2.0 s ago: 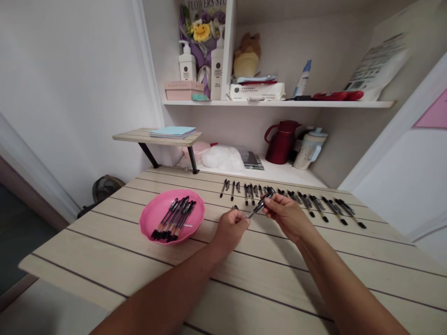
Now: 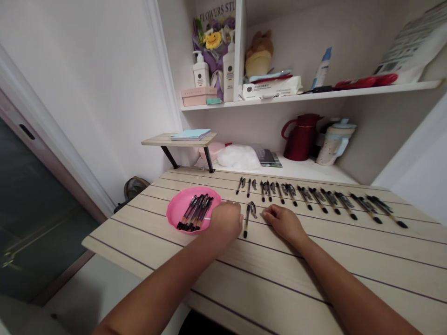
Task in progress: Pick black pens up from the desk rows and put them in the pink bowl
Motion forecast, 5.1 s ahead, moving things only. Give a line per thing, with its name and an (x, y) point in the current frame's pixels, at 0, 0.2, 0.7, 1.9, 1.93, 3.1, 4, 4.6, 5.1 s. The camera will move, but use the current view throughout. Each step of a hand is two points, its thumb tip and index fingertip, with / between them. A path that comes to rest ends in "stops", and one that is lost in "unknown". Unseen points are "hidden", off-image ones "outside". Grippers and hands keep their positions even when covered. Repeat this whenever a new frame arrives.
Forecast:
black pen: (247, 221) (247, 215) (248, 204) (261, 208) (261, 208) (262, 210) (258, 210) (251, 202) (248, 197)
left hand: (241, 217)/(239, 216) (255, 219)/(254, 216) (244, 221)/(247, 213) (255, 225)/(257, 225) (255, 225)/(258, 224) (258, 225)/(260, 221) (257, 225)/(258, 221) (253, 217)/(253, 214) (249, 213)/(249, 212)
right hand: (266, 214)/(268, 220) (258, 215)/(260, 210) (270, 213)/(266, 212) (268, 199)/(270, 204) (268, 199)/(270, 205) (268, 200)/(269, 205) (267, 203)/(268, 203) (259, 194)/(256, 193) (250, 208)/(253, 204)

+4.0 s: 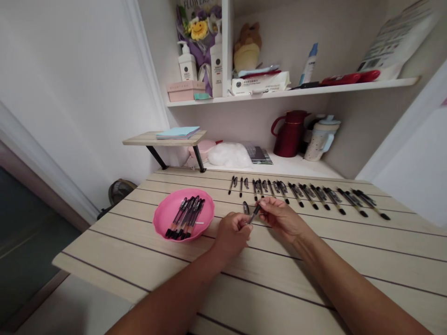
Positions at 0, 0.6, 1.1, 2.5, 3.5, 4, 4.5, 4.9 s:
black pen: (252, 218) (246, 209) (242, 205) (250, 207) (252, 211) (197, 192) (182, 207) hidden
black pen cap: (246, 207) hidden hidden (258, 195) (260, 203) (204, 186) hidden hidden
left hand: (251, 228)/(252, 224) (246, 219)/(246, 216) (243, 216)/(242, 214) (248, 220)/(250, 216) (246, 224)/(254, 210) (192, 203)/(197, 195) (179, 215)/(178, 212) (193, 197)/(194, 197)
right hand: (260, 204)/(261, 205) (252, 196)/(248, 194) (243, 209)/(246, 204) (254, 200)/(253, 193) (263, 202)/(265, 210) (276, 228)/(278, 232) stops

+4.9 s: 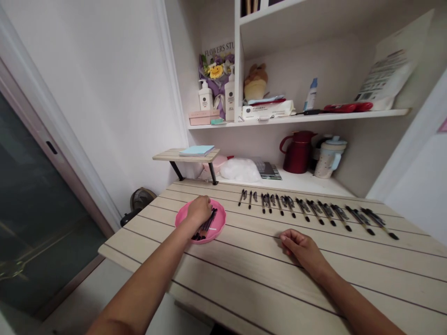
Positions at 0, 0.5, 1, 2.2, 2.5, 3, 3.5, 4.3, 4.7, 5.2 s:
black pen: (241, 197) (241, 197) (240, 174) (239, 206) (238, 206) (252, 209) (266, 219) (268, 221) (268, 222) (265, 214)
left hand: (209, 206)/(210, 206) (244, 195)/(239, 192) (245, 179)/(244, 181) (244, 213)/(246, 217) (245, 213)/(246, 217) (255, 218)/(257, 221) (263, 226)/(268, 232) (265, 227)/(268, 235) (265, 228)/(267, 235) (262, 223)/(269, 225)

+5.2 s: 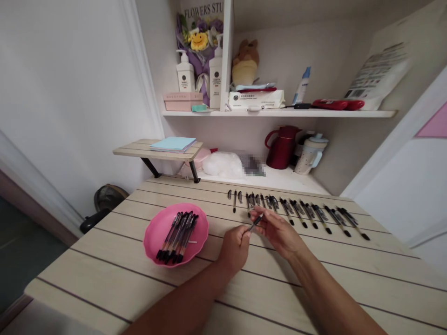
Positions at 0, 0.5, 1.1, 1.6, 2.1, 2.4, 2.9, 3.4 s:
black pen: (253, 225) (249, 226) (249, 225) (249, 225) (234, 216) (239, 218) (249, 221) (252, 221)
black pen cap: (230, 195) (230, 195) (230, 195) (230, 195) (230, 195) (242, 194) (268, 194) (271, 202)
left hand: (249, 235)/(255, 236) (246, 232)/(252, 235) (246, 233)/(252, 236) (246, 233)/(251, 236) (236, 224)/(239, 231) unknown
right hand: (264, 212)/(257, 210) (255, 210)/(255, 212) (254, 213)/(257, 215) (254, 215)/(256, 216) (232, 191)/(234, 193) (226, 193)/(224, 189) (263, 199)/(264, 199) (268, 205)/(267, 201)

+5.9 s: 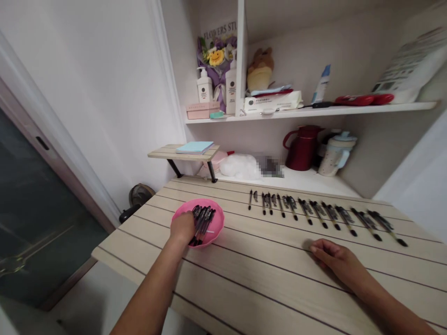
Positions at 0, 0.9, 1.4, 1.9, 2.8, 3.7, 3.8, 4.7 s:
black pen: (390, 231) (387, 223) (314, 232) (310, 231) (326, 233) (334, 236) stops
left hand: (195, 225)/(192, 221) (285, 250)/(293, 249) (322, 231)/(320, 233) (312, 230)/(318, 242) (323, 239)/(323, 245) (330, 242)/(328, 249) stops

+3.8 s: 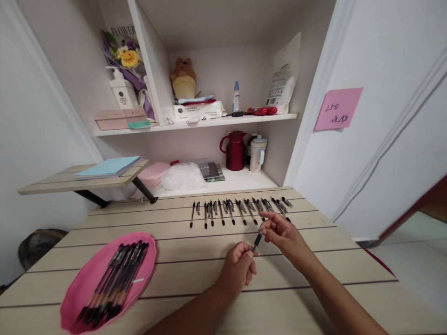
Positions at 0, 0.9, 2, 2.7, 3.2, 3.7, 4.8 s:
right hand: (262, 229)/(260, 215) (262, 232)/(256, 230) (260, 233)/(257, 232) (260, 233)/(257, 232) (260, 234)/(260, 235) (261, 231)/(261, 234) (290, 205)/(292, 208)

